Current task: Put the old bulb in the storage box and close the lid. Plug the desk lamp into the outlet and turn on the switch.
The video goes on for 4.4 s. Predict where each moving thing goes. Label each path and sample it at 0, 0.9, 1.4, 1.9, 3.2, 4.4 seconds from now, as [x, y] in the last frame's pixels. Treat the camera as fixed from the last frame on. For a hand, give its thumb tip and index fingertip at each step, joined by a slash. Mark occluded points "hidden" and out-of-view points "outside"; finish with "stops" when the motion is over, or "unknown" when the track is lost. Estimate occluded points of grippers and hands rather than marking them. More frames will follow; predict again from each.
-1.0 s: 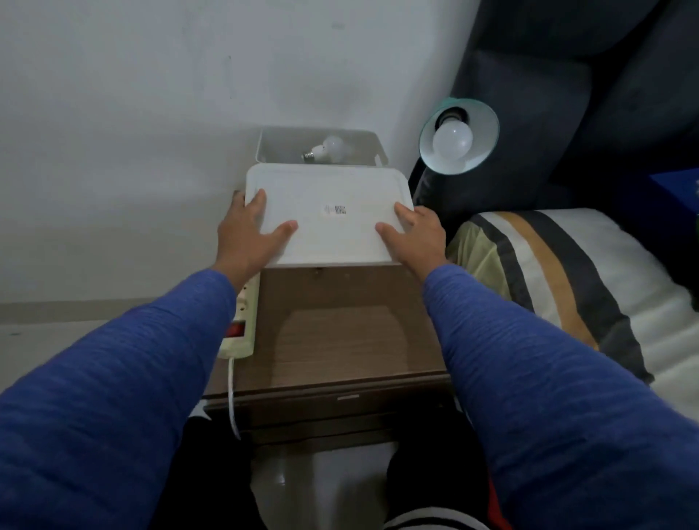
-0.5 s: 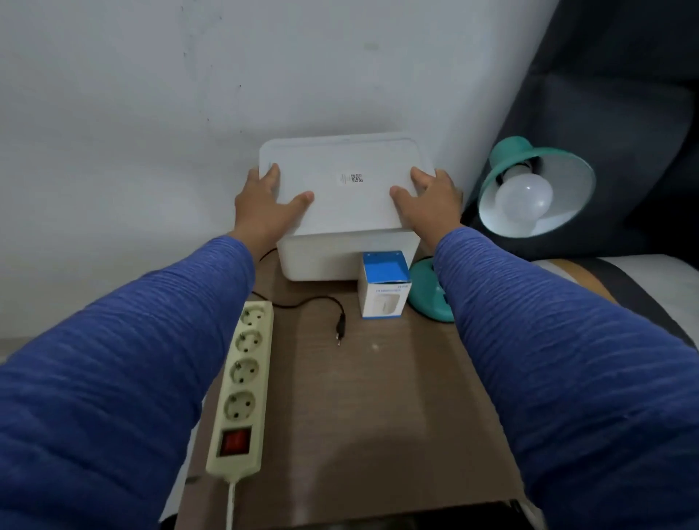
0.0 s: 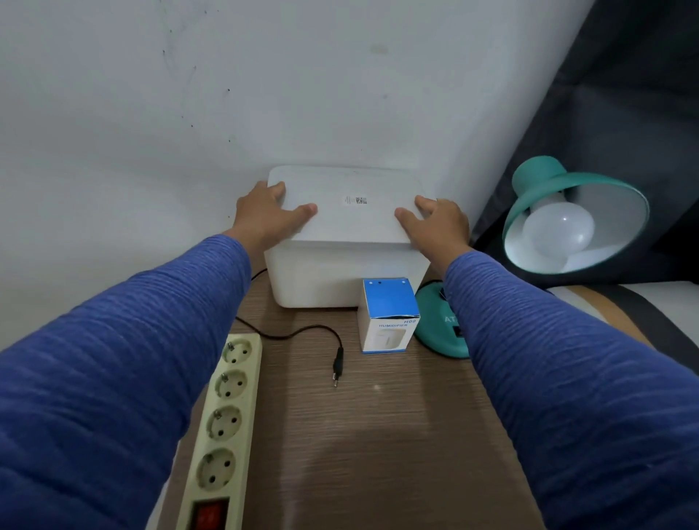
black lamp plug with cord: [337, 364] [337, 364] [337, 364] [337, 364] [293, 376] [229, 373]
left hand: [316, 200]/[279, 180] [309, 208]/[277, 192] [269, 224]/[242, 223] [220, 313]/[194, 311] [258, 418]/[202, 366] [259, 418]/[201, 365]
right hand: [399, 206]/[415, 204] [394, 209]/[404, 212] [401, 231]/[411, 236] [371, 309]/[382, 321] [287, 360]/[290, 357] [223, 375]/[223, 357]

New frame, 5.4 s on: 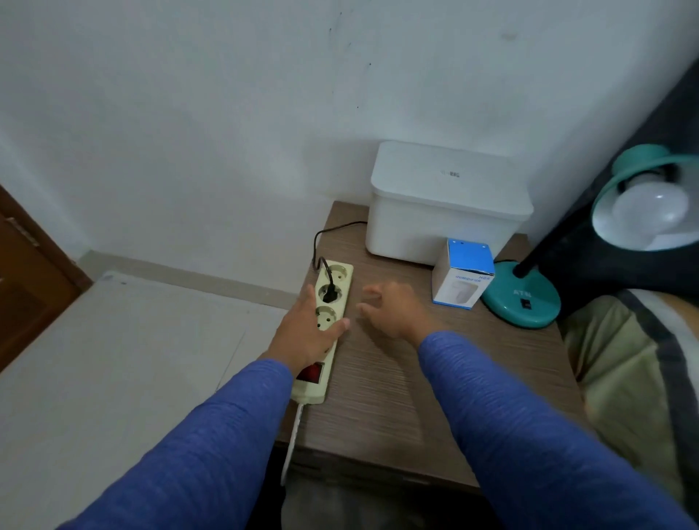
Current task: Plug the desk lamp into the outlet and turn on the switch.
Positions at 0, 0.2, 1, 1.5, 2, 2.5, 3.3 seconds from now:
left hand: [353, 320]/[320, 284] [342, 322]/[313, 301] [499, 351]/[489, 316] [507, 353]/[496, 315] stops
right hand: [359, 302]/[360, 289] [388, 329]/[401, 321] [535, 324]/[540, 301] [521, 328]/[533, 304] stops

